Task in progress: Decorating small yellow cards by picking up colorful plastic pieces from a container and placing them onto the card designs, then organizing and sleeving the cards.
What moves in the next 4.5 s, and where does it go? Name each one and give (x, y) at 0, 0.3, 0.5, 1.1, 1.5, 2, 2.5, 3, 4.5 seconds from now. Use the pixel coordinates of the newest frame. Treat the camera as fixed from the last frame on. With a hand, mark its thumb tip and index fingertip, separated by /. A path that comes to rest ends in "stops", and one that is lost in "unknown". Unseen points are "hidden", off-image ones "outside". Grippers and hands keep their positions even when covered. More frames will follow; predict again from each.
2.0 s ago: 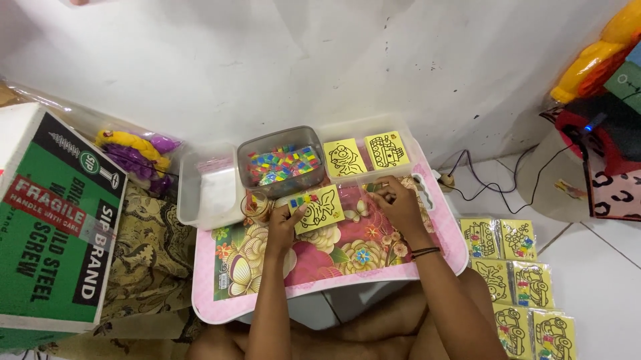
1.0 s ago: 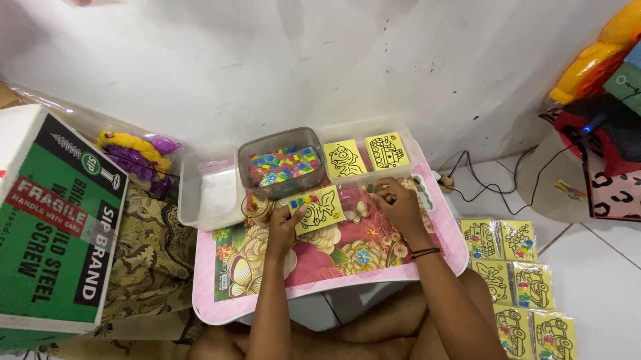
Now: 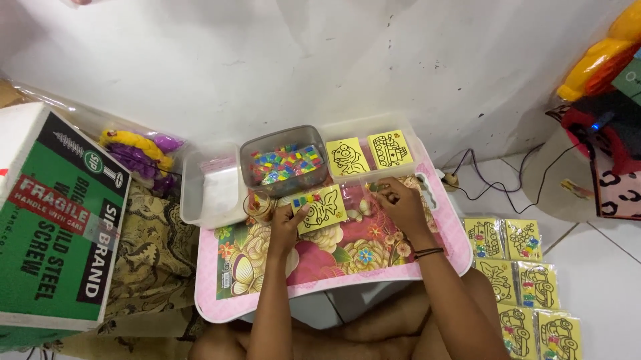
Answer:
right hand: (376, 198)/(375, 186) (375, 196)/(374, 187) (376, 199)/(377, 190) (375, 196)/(384, 192) (374, 194)/(384, 191) (383, 187)/(385, 181) (373, 199)/(375, 195) (376, 194)/(379, 193) (384, 186)/(384, 185)

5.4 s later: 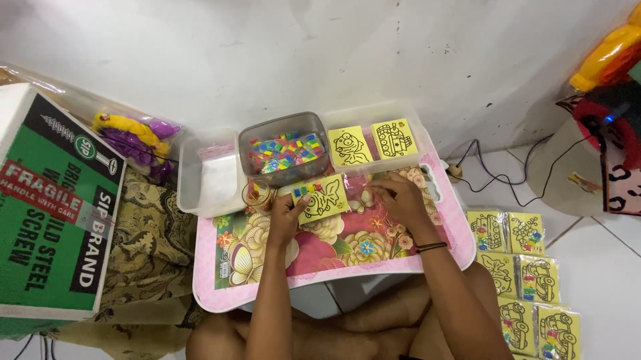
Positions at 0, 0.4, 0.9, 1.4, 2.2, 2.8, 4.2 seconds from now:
yellow fish card with colorful pieces in a clear sleeve: (320, 199) (336, 207) (342, 203) (343, 204) (337, 198) (341, 202) (341, 203)
left hand: (306, 198)/(312, 202) (322, 207)/(324, 212) (344, 207)/(337, 203) (343, 209)/(339, 207) (337, 204)/(333, 200) (342, 207)/(336, 202) (342, 210)/(336, 203)
right hand: (374, 191)/(368, 186) (365, 200)/(366, 197) (366, 206)/(370, 202) (374, 196)/(377, 196) (390, 182)/(388, 172) (373, 201)/(366, 197) (367, 201)/(366, 193)

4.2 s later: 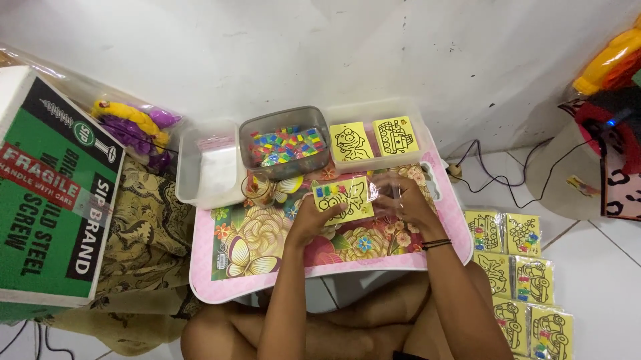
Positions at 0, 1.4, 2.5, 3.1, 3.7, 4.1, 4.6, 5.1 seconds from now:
yellow fish card with colorful pieces in a clear sleeve: (344, 200) (344, 198) (363, 199) (360, 209) (359, 212) (359, 212) (362, 212) (354, 200)
left hand: (345, 207)/(339, 201) (347, 208)/(340, 199) (330, 189)/(338, 185) (335, 195)/(322, 170) (337, 197)/(333, 177) (335, 194)/(336, 181) (334, 194)/(336, 192) (337, 196)/(326, 178)
right hand: (370, 200)/(370, 192) (410, 181)/(390, 193) (379, 195)/(378, 185) (371, 197)/(370, 174) (373, 189)/(373, 177) (373, 190)/(373, 186) (376, 188)/(376, 187) (374, 205)/(374, 166)

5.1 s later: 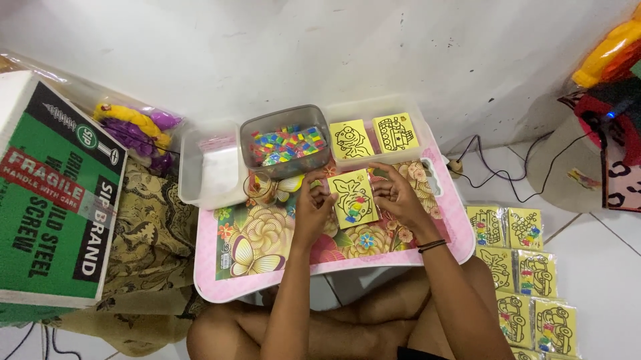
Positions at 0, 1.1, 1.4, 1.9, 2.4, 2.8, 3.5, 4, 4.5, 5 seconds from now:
yellow fish card with colorful pieces in a clear sleeve: (354, 198) (368, 194) (406, 185) (588, 305) (562, 335) (583, 339) (559, 348) (554, 339) outside outside
left hand: (336, 194)/(324, 176) (336, 193)/(329, 174) (325, 193)/(324, 177) (315, 200)/(312, 186) (320, 195)/(318, 186) (314, 192)/(311, 184) (314, 188)/(314, 184) (314, 188)/(314, 184) (315, 190)/(316, 185) (338, 182)/(342, 172)
right hand: (373, 202)/(372, 163) (377, 186)/(390, 150) (412, 177)/(422, 148) (603, 311)/(606, 303) (574, 338)/(576, 330) (593, 337)/(596, 332) (561, 344)/(584, 339) (525, 347)/(550, 325) (547, 328)/(579, 306) (396, 210)/(394, 190)

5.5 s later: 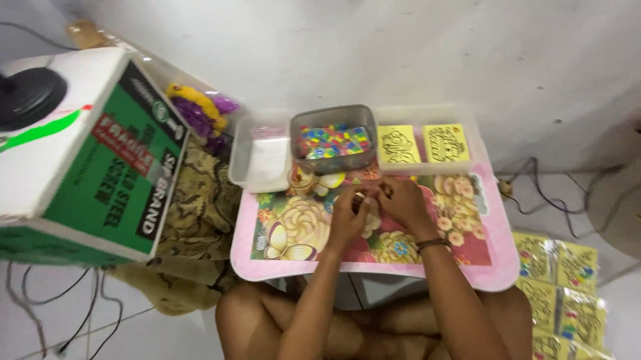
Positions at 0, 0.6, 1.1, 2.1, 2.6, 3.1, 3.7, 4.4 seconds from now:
empty clear plastic sleeve: hidden hidden hidden (265, 117) (386, 183) (386, 192) (392, 181) (387, 183)
left hand: (369, 199)/(371, 190) (271, 148)/(271, 143) (277, 184)/(267, 185) (255, 142)/(272, 134) (365, 183)/(373, 192) (363, 196)/(373, 202) (367, 192)/(368, 173) (366, 188)/(369, 194)
right hand: (377, 192)/(380, 189) (383, 193)/(381, 192) (382, 195)/(380, 195) (382, 192)/(382, 191) (432, 176)/(401, 177) (408, 177)/(402, 167) (417, 168)/(416, 171) (416, 170)/(417, 175)

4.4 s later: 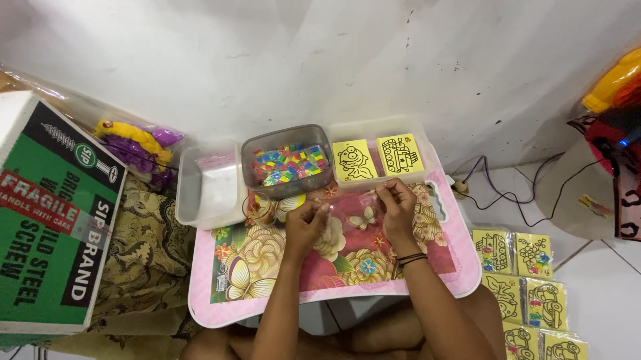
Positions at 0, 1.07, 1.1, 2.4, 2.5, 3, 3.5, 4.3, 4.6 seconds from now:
empty clear plastic sleeve: (351, 201) (344, 202) (344, 202) (338, 202) (337, 203) (339, 201) (334, 201) stops
yellow card with fish outline: (354, 160) (354, 160) (354, 160) (354, 160) (354, 160) (354, 152) (401, 187) (402, 180) (400, 180)
left hand: (328, 206)/(332, 212) (316, 202)/(320, 222) (313, 201)/(318, 223) (312, 201)/(318, 207) (310, 200)/(317, 204) (306, 199)/(316, 203) (306, 199)/(315, 203) (312, 200)/(315, 205) (313, 199)/(315, 209)
right hand: (380, 187)/(381, 193) (372, 188)/(360, 201) (373, 186)/(360, 200) (374, 159)/(376, 158) (364, 168)/(376, 168) (365, 161)/(372, 151) (415, 181)/(424, 166) (420, 189)/(428, 188) (419, 189)/(427, 187)

